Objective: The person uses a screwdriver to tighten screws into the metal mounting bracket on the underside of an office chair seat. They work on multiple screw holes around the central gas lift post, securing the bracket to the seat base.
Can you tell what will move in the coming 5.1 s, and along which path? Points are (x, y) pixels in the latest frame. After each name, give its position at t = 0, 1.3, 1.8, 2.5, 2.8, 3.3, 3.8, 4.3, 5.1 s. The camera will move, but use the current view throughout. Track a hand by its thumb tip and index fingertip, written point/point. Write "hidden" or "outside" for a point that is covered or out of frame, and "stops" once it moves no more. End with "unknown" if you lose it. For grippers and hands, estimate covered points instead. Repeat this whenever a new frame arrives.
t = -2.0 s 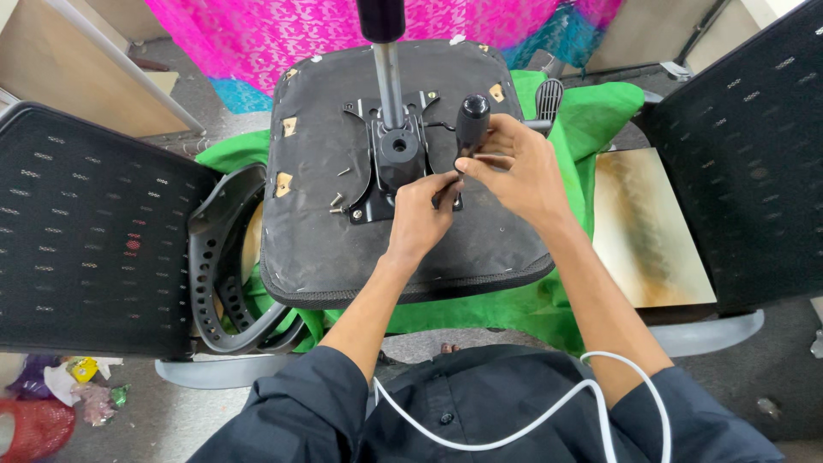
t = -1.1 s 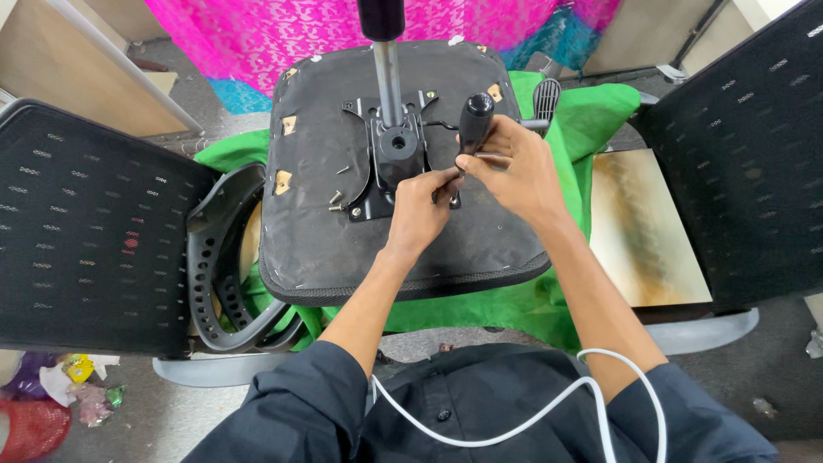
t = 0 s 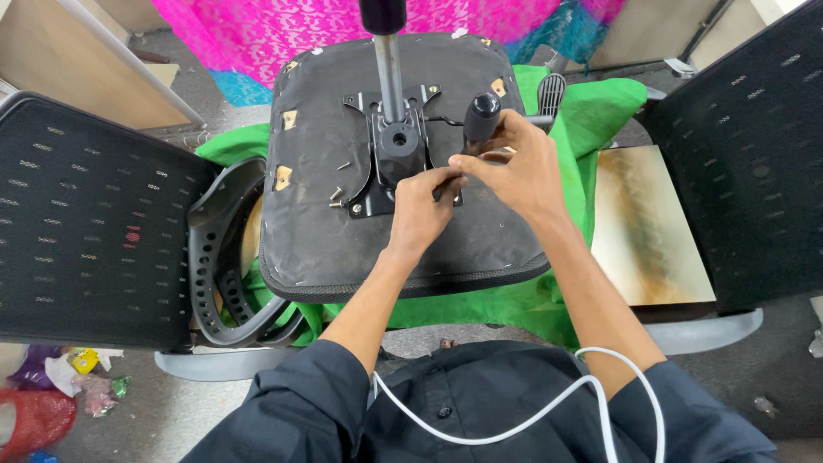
left hand: (462, 180)/(459, 171) (461, 181)/(459, 170) (462, 182)/(460, 170) (462, 180)/(462, 169) (465, 180)/(460, 167) (465, 178)/(462, 174) (458, 174)/(460, 165) (464, 169)/(458, 162) (468, 173)/(456, 146)
right hand: (459, 163)/(481, 139) (460, 160)/(479, 135) (457, 160)/(479, 137) (461, 160)/(482, 137) (461, 157)/(481, 131) (455, 161)/(463, 132) (464, 161)/(477, 124) (460, 163)/(479, 125) (451, 161)/(474, 134)

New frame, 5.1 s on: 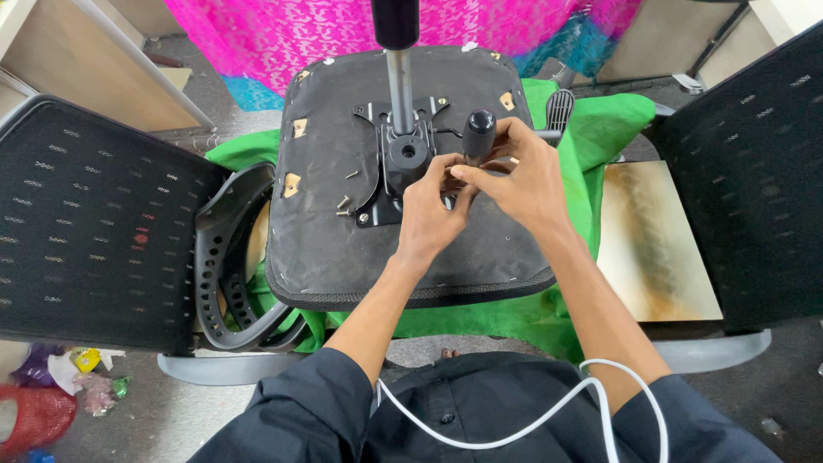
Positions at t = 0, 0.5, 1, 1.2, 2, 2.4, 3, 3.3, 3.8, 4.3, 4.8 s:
black-handled screwdriver: (475, 152) (473, 145) (477, 143) (475, 147) (484, 151) (484, 146) (481, 149) (486, 157) (481, 157) (492, 147) (490, 161)
left hand: (475, 182)/(464, 155) (472, 178)/(467, 152) (472, 180)/(465, 155) (466, 178)/(464, 153) (384, 198)/(377, 209) stops
right hand: (459, 170)/(482, 144) (469, 158)/(488, 117) (467, 143)/(477, 110) (495, 99)/(461, 105) (461, 101)/(473, 129) (513, 76)/(483, 107) (462, 101)/(471, 118) (475, 154)/(485, 145) (479, 150)/(500, 149) (511, 155)/(492, 128) (493, 158)/(503, 157)

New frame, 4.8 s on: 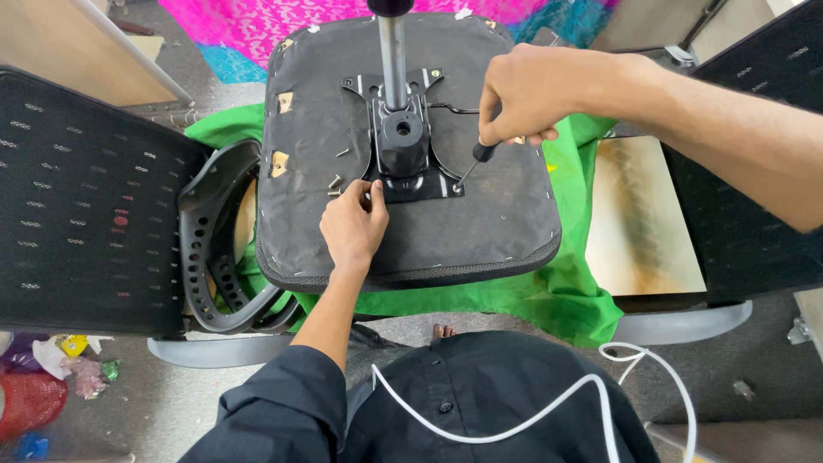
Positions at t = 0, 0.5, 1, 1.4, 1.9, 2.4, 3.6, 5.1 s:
black-handled screwdriver: (489, 141) (489, 136) (483, 145) (493, 137) (488, 142) (501, 138) (482, 155) (313, 118)
small silver screw: (333, 193) (333, 193) (333, 193) (333, 193) (333, 193) hidden (318, 185) (286, 171)
left hand: (378, 183)/(373, 195) (377, 183)/(372, 194) (378, 183)/(372, 195) (379, 183)/(372, 194) (380, 183)/(374, 195) (367, 178)/(365, 190) (321, 188)/(316, 181) (286, 163)/(274, 155)
right hand: (493, 139)/(502, 138) (512, 135)/(485, 118) (487, 146)/(499, 142) (499, 154)/(477, 113) (494, 149)/(496, 133) (497, 139)/(507, 109) (496, 172)/(484, 148) (291, 104)/(303, 79)

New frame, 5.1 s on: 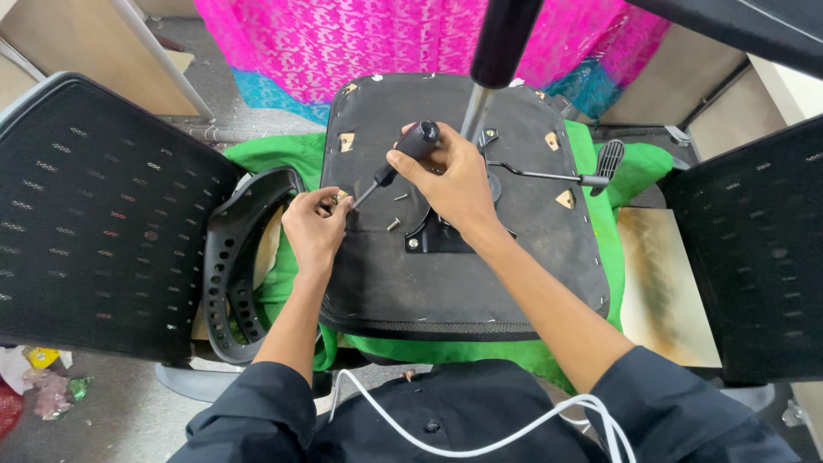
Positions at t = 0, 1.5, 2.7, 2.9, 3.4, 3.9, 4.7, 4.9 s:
black-handled screwdriver: (392, 167) (338, 131) (346, 126) (345, 127) (347, 126) (340, 120) (333, 124) (328, 125)
right hand: (394, 158)/(405, 136) (323, 147)/(339, 117) (340, 150)/(354, 129) (331, 150)/(353, 125) (334, 151)/(333, 127) (325, 145)/(347, 127) (322, 147)/(321, 125) (316, 152)/(328, 130)

